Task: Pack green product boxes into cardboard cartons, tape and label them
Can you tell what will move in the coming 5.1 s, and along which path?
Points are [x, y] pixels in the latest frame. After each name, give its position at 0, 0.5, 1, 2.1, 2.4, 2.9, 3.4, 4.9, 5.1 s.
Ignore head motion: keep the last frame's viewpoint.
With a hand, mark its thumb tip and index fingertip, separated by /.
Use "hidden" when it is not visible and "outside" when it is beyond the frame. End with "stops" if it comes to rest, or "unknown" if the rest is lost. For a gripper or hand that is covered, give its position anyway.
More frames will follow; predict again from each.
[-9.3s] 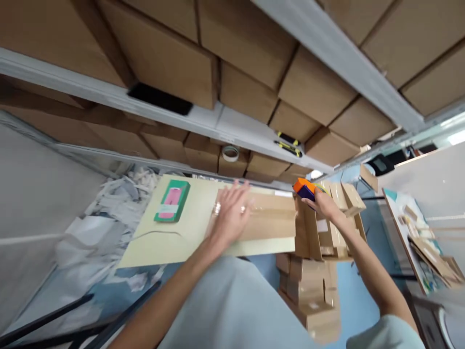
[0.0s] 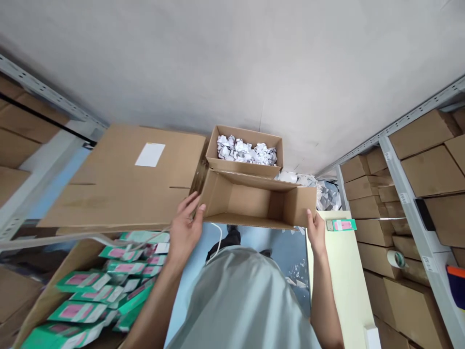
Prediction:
long cardboard carton: [256, 201] [233, 182] [235, 184] [232, 183] stops
crumpled paper ball: hidden hidden hidden [241, 144] [255, 136] [274, 186] [252, 190] stops
crumpled paper ball: hidden hidden hidden hidden hidden hidden hidden [229, 123] [219, 132]
left hand: [203, 204]/[205, 195] [191, 174]/[180, 157] [203, 157]/[205, 154] [203, 154]/[208, 154] [203, 154]/[208, 152] stops
right hand: [308, 209]/[303, 214] [276, 178]/[285, 177] [247, 140]/[249, 137] [233, 143]/[231, 134] [240, 136]/[241, 121] [256, 185]/[261, 171] [249, 151]/[250, 140] [228, 128]/[230, 134] [232, 130]/[232, 136]

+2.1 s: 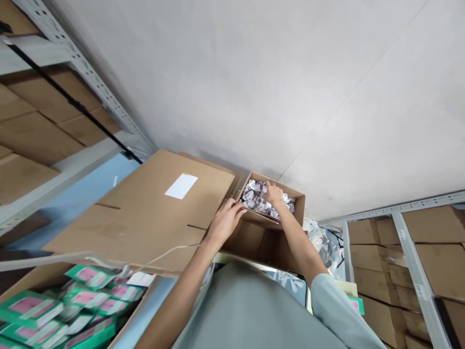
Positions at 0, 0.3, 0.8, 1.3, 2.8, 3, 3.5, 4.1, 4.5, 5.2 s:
crumpled paper ball: [266, 189] [285, 191] [294, 247] [270, 244] stops
crumpled paper ball: hidden hidden hidden hidden [270, 181] [265, 194] hidden hidden hidden hidden
crumpled paper ball: hidden hidden hidden hidden hidden hidden hidden hidden [285, 228] [268, 244]
right hand: [266, 195]/[265, 185] [281, 200]/[284, 186] [288, 256]/[293, 238] [287, 218]/[288, 205] [268, 185]/[267, 188] [278, 198]/[274, 198] [265, 205]/[264, 199] [264, 199]/[264, 197] [290, 235]/[282, 225] [274, 244]/[268, 241]

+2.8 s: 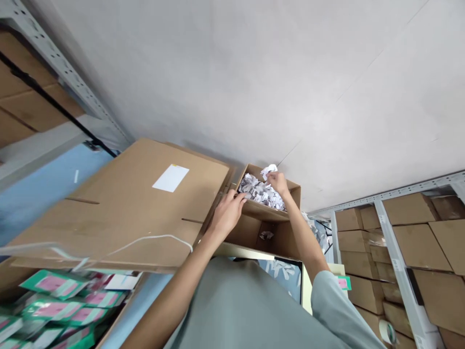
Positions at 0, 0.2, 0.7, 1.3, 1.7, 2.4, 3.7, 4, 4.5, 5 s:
crumpled paper ball: [269, 172] [266, 184] hidden hidden hidden hidden hidden hidden hidden hidden
crumpled paper ball: hidden hidden hidden hidden [285, 216] [267, 233] [248, 232] stops
crumpled paper ball: hidden hidden hidden hidden hidden hidden hidden hidden [280, 211] [249, 243]
left hand: [243, 199]/[247, 195] [244, 199]/[248, 195] [244, 201]/[247, 196] [243, 200]/[247, 196] [245, 200]/[248, 196] [245, 201]/[248, 197] [243, 200]/[246, 196] [243, 199]/[247, 195] [244, 200]/[247, 193] [232, 210]/[224, 197]
right hand: [266, 175]/[265, 179] [280, 187]/[275, 188] [264, 195]/[263, 189] [262, 189]/[262, 188] [292, 221]/[283, 212] [274, 232]/[269, 230] [245, 189]/[246, 183] [239, 185]/[243, 181] [272, 212]/[277, 200] [259, 234]/[264, 220]

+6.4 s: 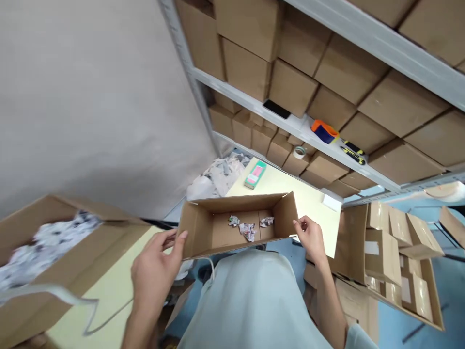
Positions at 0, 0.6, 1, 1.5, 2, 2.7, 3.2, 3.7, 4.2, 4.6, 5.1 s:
long cardboard carton: [240, 223] [296, 197] [297, 193] [293, 192] [296, 188] [296, 188] [296, 188] [296, 188] [296, 188] [298, 192] [299, 194]
green and pink product box: [255, 174] [255, 174] [255, 174] [255, 174] [256, 169] [294, 144] [306, 190] [293, 194] [294, 198] [290, 205] [290, 205]
left hand: [182, 233]/[179, 234] [274, 178]/[271, 178] [271, 172]/[270, 172] [261, 170]/[255, 164] [256, 178]/[248, 171] [281, 152]/[282, 135] [291, 182]/[303, 179] [283, 193]/[292, 188] [287, 197]/[294, 193] [291, 179]/[290, 176] [269, 178]/[264, 180]
right hand: [293, 219]/[298, 229] [333, 207]/[331, 216] [333, 202]/[332, 212] [312, 173]/[321, 175] [272, 161]/[275, 159] [329, 160]/[350, 138] [322, 200]/[323, 188] [310, 199]/[308, 200] [303, 199]/[303, 200] [328, 199]/[328, 199] [336, 208]/[334, 219]

